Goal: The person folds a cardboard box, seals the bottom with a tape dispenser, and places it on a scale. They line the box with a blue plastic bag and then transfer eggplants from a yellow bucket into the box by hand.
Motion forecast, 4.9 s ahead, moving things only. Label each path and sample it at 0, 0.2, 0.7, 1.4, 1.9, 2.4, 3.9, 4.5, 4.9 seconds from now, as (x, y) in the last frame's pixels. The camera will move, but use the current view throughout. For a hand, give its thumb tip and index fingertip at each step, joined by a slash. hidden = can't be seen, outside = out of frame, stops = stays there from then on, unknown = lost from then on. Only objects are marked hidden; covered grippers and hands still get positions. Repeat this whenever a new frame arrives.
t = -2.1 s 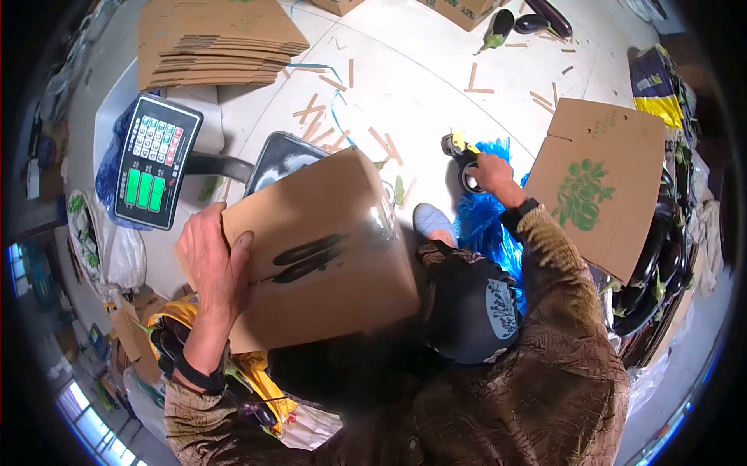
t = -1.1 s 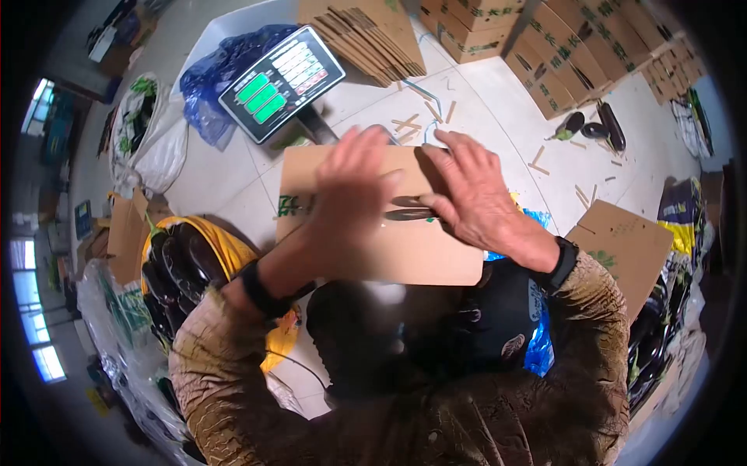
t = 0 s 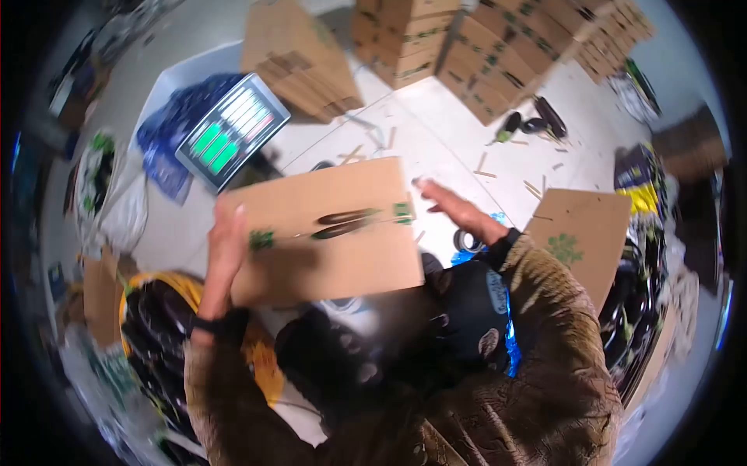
brown cardboard box: (321, 233) (310, 240) (351, 226) (328, 244) (330, 248) (334, 249) stops
yellow tape dispenser: (468, 240) (468, 240) (468, 240) (468, 240) (468, 240) (468, 240) (468, 240) (464, 213) (463, 210)
blue plastic bag: (495, 227) (495, 227) (495, 227) (495, 227) (495, 227) (495, 227) (482, 277) (476, 258) (480, 261)
left hand: (241, 214)/(233, 196) (213, 226)/(208, 213) (229, 253)/(230, 241) (284, 257)/(275, 230) (265, 266)/(276, 254) (294, 265)/(276, 245) (386, 343)/(374, 317) (394, 330)/(382, 315) (388, 328)/(381, 315)
right hand: (425, 186)/(416, 186) (410, 215)/(404, 225) (431, 172)/(415, 165) (372, 335)/(358, 309) (396, 203)/(391, 211) (374, 224)/(397, 196) (496, 285)/(498, 281) (465, 230)/(462, 231) (480, 276)/(478, 270)

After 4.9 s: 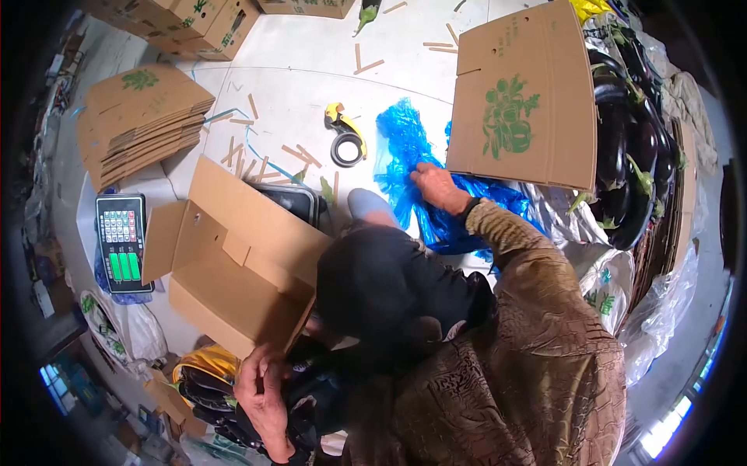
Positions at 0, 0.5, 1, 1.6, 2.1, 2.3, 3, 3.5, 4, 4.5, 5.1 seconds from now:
blue plastic bag: (411, 169) (461, 213) (497, 346) (186, 416) (130, 422) outside (185, 358) (245, 359) (220, 387) (200, 377) (237, 452)
left hand: (271, 363)/(267, 348) (303, 409)/(292, 387) (493, 349)/(501, 310) unknown
right hand: (420, 186)/(415, 181) (481, 161)/(479, 166) (546, 374)/(538, 331) (461, 249)/(418, 233) (180, 304)/(165, 282) (211, 364)/(171, 324) (199, 312)/(172, 302) (310, 322)/(291, 326) (369, 356)/(364, 323) (396, 331)/(385, 326) (192, 447)/(110, 405)

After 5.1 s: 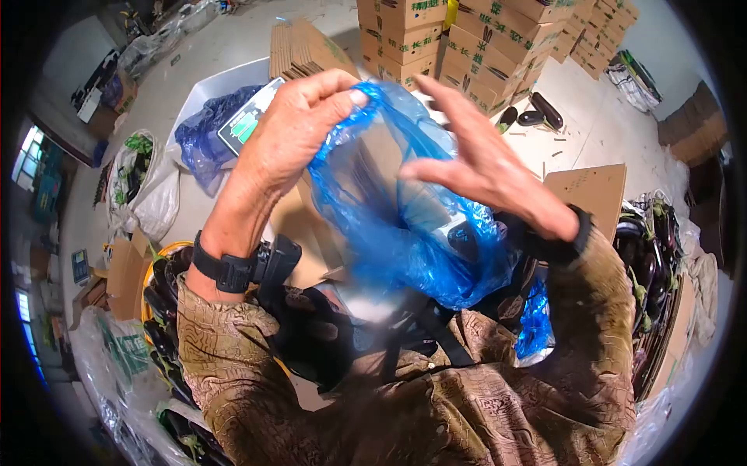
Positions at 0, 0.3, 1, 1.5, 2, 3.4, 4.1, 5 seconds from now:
blue plastic bag: (403, 204) (403, 208) (372, 204) (344, 208) (333, 194) (356, 189) (346, 180) (351, 229)
left hand: (364, 94)/(369, 101) (350, 207)/(349, 176) (263, 230)/(266, 221) (231, 215)/(235, 207) (213, 167)/(218, 166) (296, 216)/(291, 198) (293, 178)/(289, 184) (356, 324)/(357, 312)
right hand: (415, 154)/(426, 89) (418, 83)/(404, 89) (452, 78)/(440, 87) (447, 102)/(438, 105) (431, 114)/(425, 115) (485, 129)/(486, 127) (389, 234)/(371, 220) (453, 248)/(441, 243)

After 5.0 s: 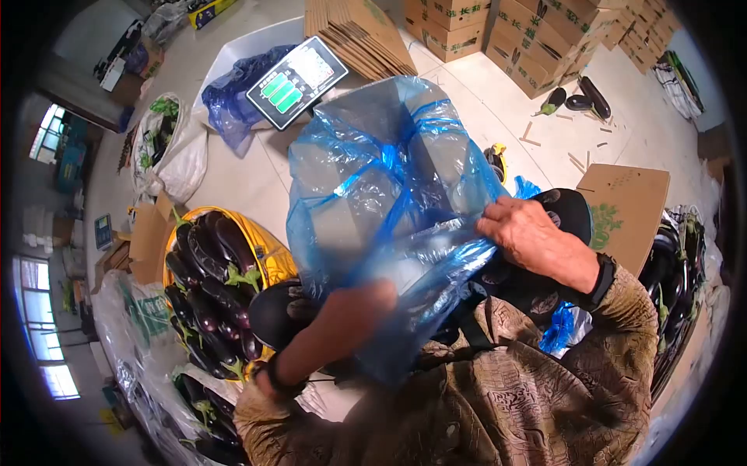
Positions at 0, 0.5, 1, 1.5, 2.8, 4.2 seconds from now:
blue plastic bag: (391, 210) (396, 203) (385, 176) (393, 196) (394, 196) (404, 179)
flattened cardboard box with green print: (621, 213) (621, 213) (621, 213) (621, 213) (621, 213) (570, 115)
left hand: (387, 314)/(389, 302) (372, 326)/(373, 309) (294, 223)/(287, 206) (321, 227)/(327, 213) (298, 222)/(302, 217) (410, 222)/(415, 203)
right hand: (499, 241)/(487, 234) (505, 266)/(504, 244) (435, 207)/(444, 186) (392, 252)/(395, 246) (405, 195)/(398, 185) (596, 170)/(603, 161)

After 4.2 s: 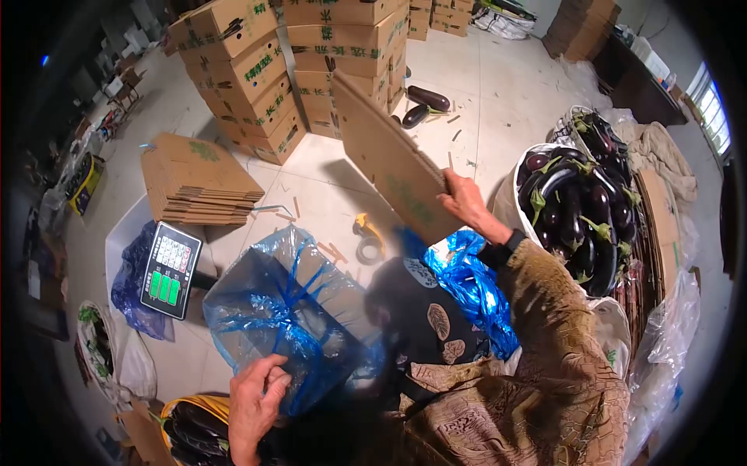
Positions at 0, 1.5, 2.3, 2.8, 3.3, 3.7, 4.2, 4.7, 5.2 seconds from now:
blue plastic bag: (289, 317) (289, 317) (289, 317) (289, 317) (289, 317) (293, 318) (310, 311) stops
flattened cardboard box with green print: (391, 161) (368, 148) stops
left hand: (286, 380)/(282, 365) (315, 345)/(313, 329) (312, 341)/(315, 331) (313, 350)/(313, 334) (247, 364)/(249, 350) (261, 347)/(256, 321) (275, 322)/(277, 311) (264, 312)/(263, 307) (268, 315)/(266, 307)
right hand: (442, 194)/(445, 179) (425, 141)/(430, 136) (391, 140)/(411, 127) (411, 157)/(430, 129) (344, 265)/(333, 243) (322, 348)/(301, 342) (316, 348)/(310, 342) (340, 345)/(337, 341) (326, 329)/(324, 324)

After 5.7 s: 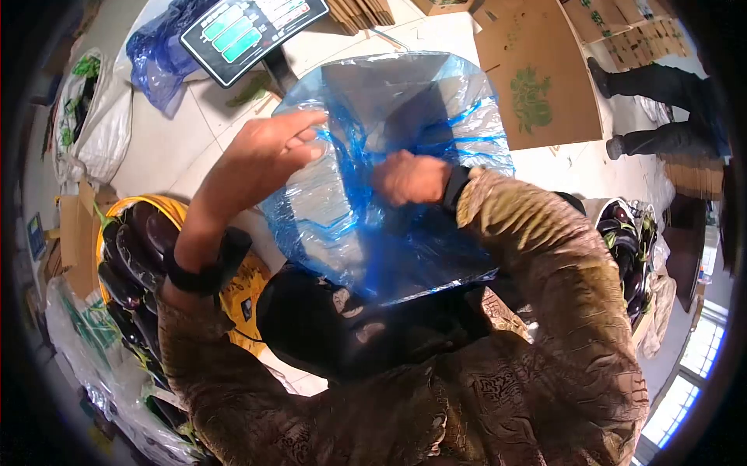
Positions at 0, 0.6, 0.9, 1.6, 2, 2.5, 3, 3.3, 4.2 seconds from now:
brown cardboard box: (391, 175) (391, 175) (385, 175) (396, 173) (393, 172) (392, 169) (392, 169) (396, 170) (368, 211)
blue plastic bag: (391, 175) (391, 179) (381, 176) (395, 160) (396, 167) (410, 158) (390, 168) (397, 167) (374, 149)
left hand: (312, 153)/(323, 118) (266, 198)/(259, 178) (270, 171)/(275, 168) (355, 131)/(355, 113) (455, 91)/(432, 94) (428, 71)/(419, 72) (302, 155)/(281, 113) (313, 182)/(285, 141) (267, 347)/(260, 337)
right hand: (410, 212)/(406, 208) (363, 149)/(367, 140) (342, 128)/(356, 115) (466, 138)/(479, 116) (504, 145)/(510, 135) (518, 113)/(525, 101) (365, 187)/(370, 184) (379, 185)/(373, 181) (389, 174)/(390, 172)

